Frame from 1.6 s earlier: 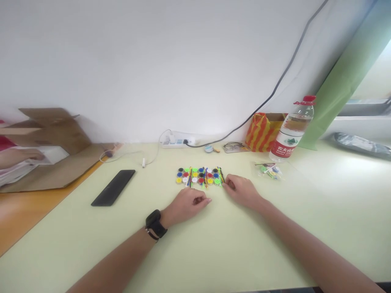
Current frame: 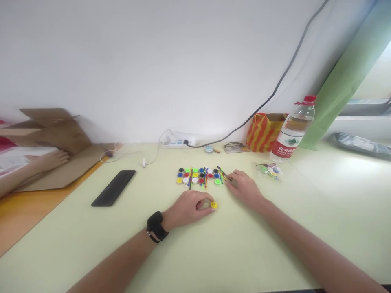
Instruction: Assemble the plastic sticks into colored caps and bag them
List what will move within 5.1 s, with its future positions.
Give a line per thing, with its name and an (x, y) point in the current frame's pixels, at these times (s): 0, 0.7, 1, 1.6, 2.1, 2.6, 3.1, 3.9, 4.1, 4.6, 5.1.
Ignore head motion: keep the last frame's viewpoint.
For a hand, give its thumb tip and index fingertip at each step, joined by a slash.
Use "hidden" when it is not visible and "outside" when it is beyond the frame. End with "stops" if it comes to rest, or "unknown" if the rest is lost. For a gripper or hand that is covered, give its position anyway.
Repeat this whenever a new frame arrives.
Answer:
yellow plastic cap: (214, 205) (213, 204) (209, 198) (205, 187) (206, 189) (207, 193) (209, 198) (207, 197) (208, 197) (210, 189) (209, 187)
yellow plastic stick: hidden hidden (231, 170) (230, 167) (212, 191) (205, 195) (209, 200) (211, 196) (212, 196) (212, 196) (210, 193)
left hand: (214, 209)/(214, 205) (214, 208)/(213, 205) (211, 202)/(208, 198) (209, 194)/(208, 186) (210, 195)/(210, 188) (210, 198)/(212, 191) (213, 202)/(211, 201) (213, 201)/(208, 200) (214, 202)/(210, 200) (210, 193)/(208, 189) (207, 189)/(207, 185)
right hand: (228, 182)/(227, 182) (233, 177)/(233, 181) (238, 170)/(237, 172) (236, 170)/(235, 169) (217, 191)/(216, 191) (221, 194)/(215, 197) (217, 196)/(213, 188) (216, 190)/(217, 192) (217, 189)/(217, 191) (222, 188)/(217, 182) (221, 187)/(229, 201)

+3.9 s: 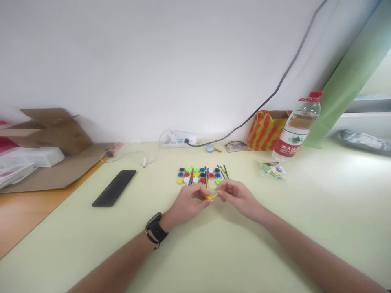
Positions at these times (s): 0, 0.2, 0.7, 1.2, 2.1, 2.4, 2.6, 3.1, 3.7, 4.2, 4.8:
yellow plastic cap: (208, 198) (209, 198) (211, 190) (209, 188) (205, 183) (207, 183) (206, 184) (210, 189) (213, 191) (211, 190) (214, 193)
yellow plastic stick: (212, 197) (213, 197) (213, 197) (211, 194) (206, 181) (206, 182) (207, 184) (210, 190) (214, 197) (213, 197) (217, 200)
left hand: (214, 202)/(209, 201) (215, 203)/(211, 201) (211, 194)/(209, 189) (208, 190)/(208, 186) (204, 188)/(204, 183) (203, 189)/(206, 187) (203, 188)/(206, 184) (208, 194)/(210, 188) (211, 197)/(212, 190) (210, 194)/(209, 188) (215, 201)/(215, 194)
right hand: (218, 191)/(218, 193) (218, 190)/(219, 192) (224, 188)/(218, 182) (222, 188)/(231, 203) (231, 182)/(227, 180) (229, 183)/(223, 174) (225, 190)/(217, 176) (222, 203)/(216, 196) (220, 198)/(216, 192) (225, 193)/(224, 199) (218, 195)/(217, 191)

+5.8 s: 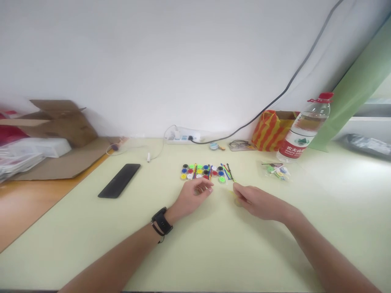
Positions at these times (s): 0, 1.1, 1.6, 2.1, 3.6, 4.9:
green plastic cap: (222, 179) (222, 179) (222, 179) (222, 179) (222, 179) (217, 198)
green plastic stick: (227, 173) (227, 173) (227, 173) hidden hidden (225, 192)
black plastic stick: (230, 171) (229, 170) (232, 165) (222, 186) (236, 170) (238, 170)
left hand: (212, 190)/(213, 188) (213, 193)/(215, 193) (214, 193)/(215, 195) (212, 188)/(214, 187) (212, 192)/(215, 193) (218, 204)/(220, 198)
right hand: (242, 201)/(245, 200) (234, 188)/(232, 187) (238, 178)/(235, 177) (231, 185)/(231, 190) (242, 176)/(242, 178) (235, 184)/(235, 190)

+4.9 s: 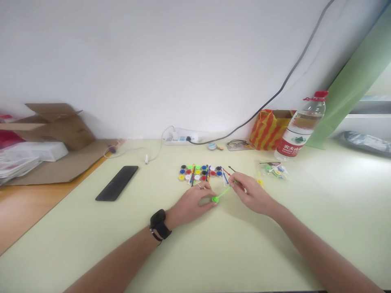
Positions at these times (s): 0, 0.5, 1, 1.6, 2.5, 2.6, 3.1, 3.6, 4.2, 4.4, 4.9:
green plastic cap: (215, 199) (213, 195) (215, 192) (212, 191) (215, 191) (213, 187) (212, 187) (214, 189) stops
green plastic stick: (224, 193) (213, 200) (213, 193) (217, 191) (213, 196) (214, 194) (213, 195) (216, 191) (214, 188) (216, 195) (216, 191)
left hand: (216, 205)/(218, 199) (217, 200)/(218, 196) (219, 205)/(219, 190) (215, 197)/(216, 190) (215, 193)/(214, 191) (213, 192)/(211, 187) (213, 190)/(209, 185) (215, 195)/(212, 187) (214, 193)/(210, 187) (215, 195)/(213, 188) (215, 194)/(213, 188)
right hand: (233, 185)/(234, 190) (224, 190)/(223, 195) (224, 185)/(223, 189) (223, 190)/(225, 196) (227, 184)/(224, 178) (229, 183)/(225, 174) (223, 192)/(236, 207) (220, 197)/(217, 184) (228, 187)/(232, 195) (223, 191)/(223, 185) (223, 190)/(222, 169)

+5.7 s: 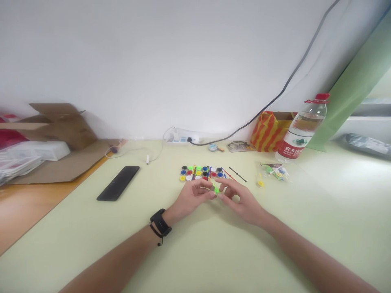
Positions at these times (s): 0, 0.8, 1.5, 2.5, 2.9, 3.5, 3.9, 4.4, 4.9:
right hand: (222, 196)/(215, 182) (224, 190)/(223, 187) (225, 190)/(231, 164) (222, 194)/(214, 180) (225, 191)/(230, 164) (221, 198)/(211, 191) (224, 194)/(217, 190) (224, 199)/(223, 175) (223, 192)/(226, 192)

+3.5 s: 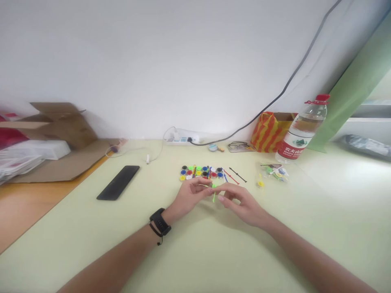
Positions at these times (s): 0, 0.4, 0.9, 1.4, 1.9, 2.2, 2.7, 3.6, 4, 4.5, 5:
green plastic cap: (214, 186) (215, 186) (215, 189) (216, 192) (216, 190) (215, 188) (216, 191) (228, 208) hidden hidden hidden
green plastic stick: (214, 195) (214, 192) (216, 194) (218, 194) (216, 193) (216, 189) (217, 197) (225, 204) (219, 199) (235, 197) (251, 182)
left hand: (213, 191)/(212, 186) (213, 191)/(212, 184) (214, 192)/(213, 186) (215, 195)/(214, 188) (215, 194)/(214, 187) (213, 193)/(212, 187) (216, 195)/(215, 188) (214, 190)/(214, 191) stops
right hand: (221, 198)/(211, 191) (224, 194)/(217, 190) (224, 200)/(223, 175) (223, 192)/(226, 192) (224, 193)/(225, 170) (227, 186)/(240, 203) (221, 196)/(221, 194) (235, 209)/(241, 214) (224, 208)/(234, 213) (242, 204)/(251, 207) (256, 188)/(260, 196)

